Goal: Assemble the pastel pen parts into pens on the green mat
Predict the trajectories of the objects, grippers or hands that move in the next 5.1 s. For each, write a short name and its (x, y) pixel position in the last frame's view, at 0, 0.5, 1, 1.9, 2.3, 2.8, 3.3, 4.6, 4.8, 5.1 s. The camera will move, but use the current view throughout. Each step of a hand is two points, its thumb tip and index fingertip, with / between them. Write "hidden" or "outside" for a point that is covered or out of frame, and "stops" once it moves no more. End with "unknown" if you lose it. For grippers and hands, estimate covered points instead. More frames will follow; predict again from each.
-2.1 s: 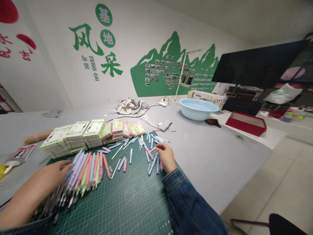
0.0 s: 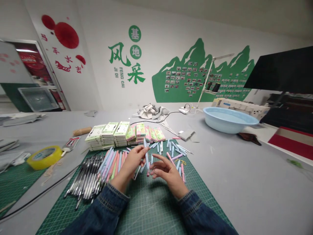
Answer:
light blue pen barrel: (146, 154) (109, 153) (127, 156) (164, 162) (169, 165) (170, 165) (170, 165) (159, 173) stops
left hand: (147, 148)/(148, 150) (110, 154)/(107, 154) (129, 150)/(127, 150) (164, 168)/(162, 172) (167, 179)/(167, 162) (168, 183)/(172, 176) (166, 176)/(167, 167) (155, 157)/(152, 161) stops
right hand: (156, 169)/(154, 156) (179, 157)/(177, 154) (174, 167)/(174, 164) (168, 161)/(167, 159) (172, 156)/(171, 157) (173, 156)/(171, 157) (176, 155)/(174, 155) (158, 168)/(158, 170) (157, 168)/(156, 171) (159, 164)/(155, 170)

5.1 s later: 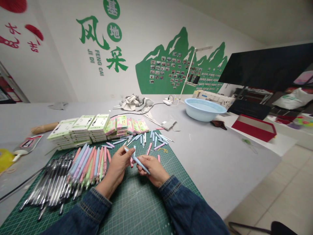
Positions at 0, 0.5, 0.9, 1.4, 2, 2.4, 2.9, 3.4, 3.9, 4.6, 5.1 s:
light blue pen barrel: (141, 165) (140, 164) (140, 164) (141, 162) (146, 161) (147, 161) (145, 156) (150, 155) (152, 156) (145, 152) (145, 163)
white pen refill: hidden hidden hidden hidden (140, 149) (141, 149) (126, 144) (131, 149) (133, 153) (130, 147) (135, 153)
light blue pen grip section: (128, 151) (129, 149) (129, 146) (126, 142) (126, 147) hidden hidden hidden hidden hidden hidden
left hand: (134, 148)/(132, 153) (135, 146)/(128, 154) (134, 145)/(131, 151) (126, 140)/(128, 140) (127, 143)/(128, 145) (136, 148)/(137, 146) (118, 142)/(120, 140) (123, 143)/(124, 141) (127, 144)/(128, 143) (123, 139)/(125, 137) (130, 142)/(131, 141)
right hand: (140, 156)/(136, 162) (137, 160)/(136, 159) (137, 162)/(138, 163) (138, 164)/(140, 162) (142, 160)/(140, 151) (142, 158)/(141, 151) (144, 159)/(142, 153) (153, 148)/(154, 144) (152, 150)/(153, 148) (145, 155)/(147, 145) (141, 156)/(140, 155)

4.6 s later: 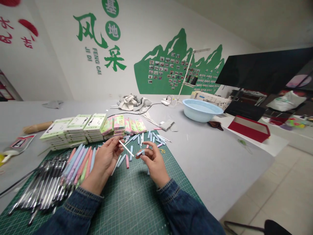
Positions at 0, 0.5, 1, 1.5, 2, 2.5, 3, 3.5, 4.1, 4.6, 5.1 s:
light blue pen barrel: (142, 153) (142, 164) (141, 161) (144, 157) (145, 159) (141, 163) (139, 163) (142, 173) (146, 169) (140, 159) (145, 153)
white pen refill: (127, 148) (130, 156) (131, 158) (141, 159) (145, 159) (131, 167) (127, 176) stops
left hand: (120, 139)/(122, 138) (127, 143)/(128, 142) (129, 145)/(132, 147) (110, 171)/(109, 172) (101, 176)/(105, 181) unknown
right hand: (142, 156)/(145, 145) (138, 157)/(137, 156) (134, 162)/(136, 160) (137, 159)/(139, 157) (137, 159)/(138, 157) (136, 166)/(136, 166) (137, 166)/(132, 162) (133, 165)/(134, 163) (138, 162)/(135, 159) (147, 149)/(138, 156) (150, 149)/(146, 151)

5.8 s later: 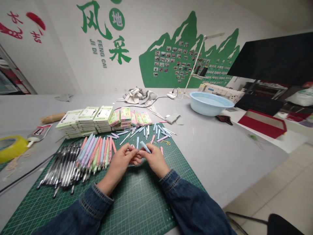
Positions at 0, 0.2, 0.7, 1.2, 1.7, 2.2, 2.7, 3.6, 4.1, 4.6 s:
light blue pen barrel: (146, 148) (151, 145) (150, 146) (149, 146) (148, 146) (147, 148) (153, 145) (163, 140) (155, 144) (157, 142)
white pen refill: (134, 165) (140, 157) stops
thin pale blue pen insert: hidden (131, 166) (136, 151) (136, 152) (137, 153) stops
left hand: (138, 148)/(135, 151) (134, 158)/(133, 157) (134, 153)/(133, 153) (135, 154)/(134, 153) (135, 154)/(135, 154) (137, 154)/(135, 153) (138, 152)/(138, 152) (133, 140)/(134, 141) (134, 140)/(136, 137) (130, 142)/(132, 142)

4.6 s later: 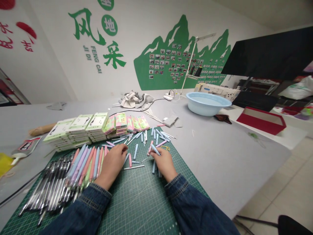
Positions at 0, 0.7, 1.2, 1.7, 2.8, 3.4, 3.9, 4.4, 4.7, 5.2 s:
light blue pen barrel: (156, 149) (172, 139) (172, 139) (171, 140) (159, 152) (157, 152) (159, 158) (155, 163) (156, 155) (158, 152)
pink pen barrel: (150, 147) (152, 144) (140, 146) (137, 145) (142, 151) (140, 153) stops
thin pale blue pen insert: (135, 162) (135, 162) (135, 162) (135, 162) (135, 162) (135, 162) (141, 161) (146, 160) stops
left hand: (126, 151)/(128, 151) (150, 152)/(153, 148) (139, 149)/(139, 149) (137, 147)/(134, 150) (137, 148)/(136, 146) (137, 153)/(137, 151) (148, 166)/(148, 166) (144, 162)/(143, 162) (144, 160)/(143, 159) (144, 160)/(143, 158)
right hand: (152, 152)/(149, 153) (168, 139)/(164, 143) (168, 139)/(164, 143) (167, 140)/(163, 143) (158, 157)/(153, 156) (154, 156)/(150, 155) (161, 163)/(157, 163) (158, 164)/(155, 165) (155, 160)/(153, 160) (148, 159)/(147, 159)

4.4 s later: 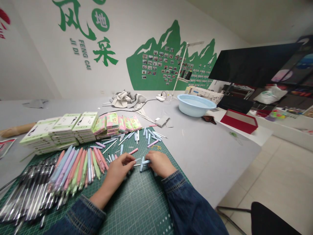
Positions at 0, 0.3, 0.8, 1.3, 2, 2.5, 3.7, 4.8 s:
light blue pen barrel: (146, 163) (148, 154) (149, 151) (149, 152) (145, 152) (135, 136) (138, 147) (139, 147)
thin pale blue pen insert: (137, 159) (138, 158) (137, 158) (137, 159) (126, 162) (126, 162) hidden hidden
left hand: (136, 162)/(135, 161) (136, 159)/(134, 159) (136, 159)/(135, 157) (135, 159)/(134, 157) (123, 151)/(119, 151) (121, 151)/(118, 151) (127, 155)/(128, 155) (127, 156)/(126, 154)
right hand: (150, 163)/(147, 164) (146, 159)/(145, 159) (140, 158)/(139, 159) (140, 159)/(140, 160) (143, 155)/(143, 155) (132, 145)/(131, 144) (130, 153)/(131, 153) (129, 154)/(130, 153)

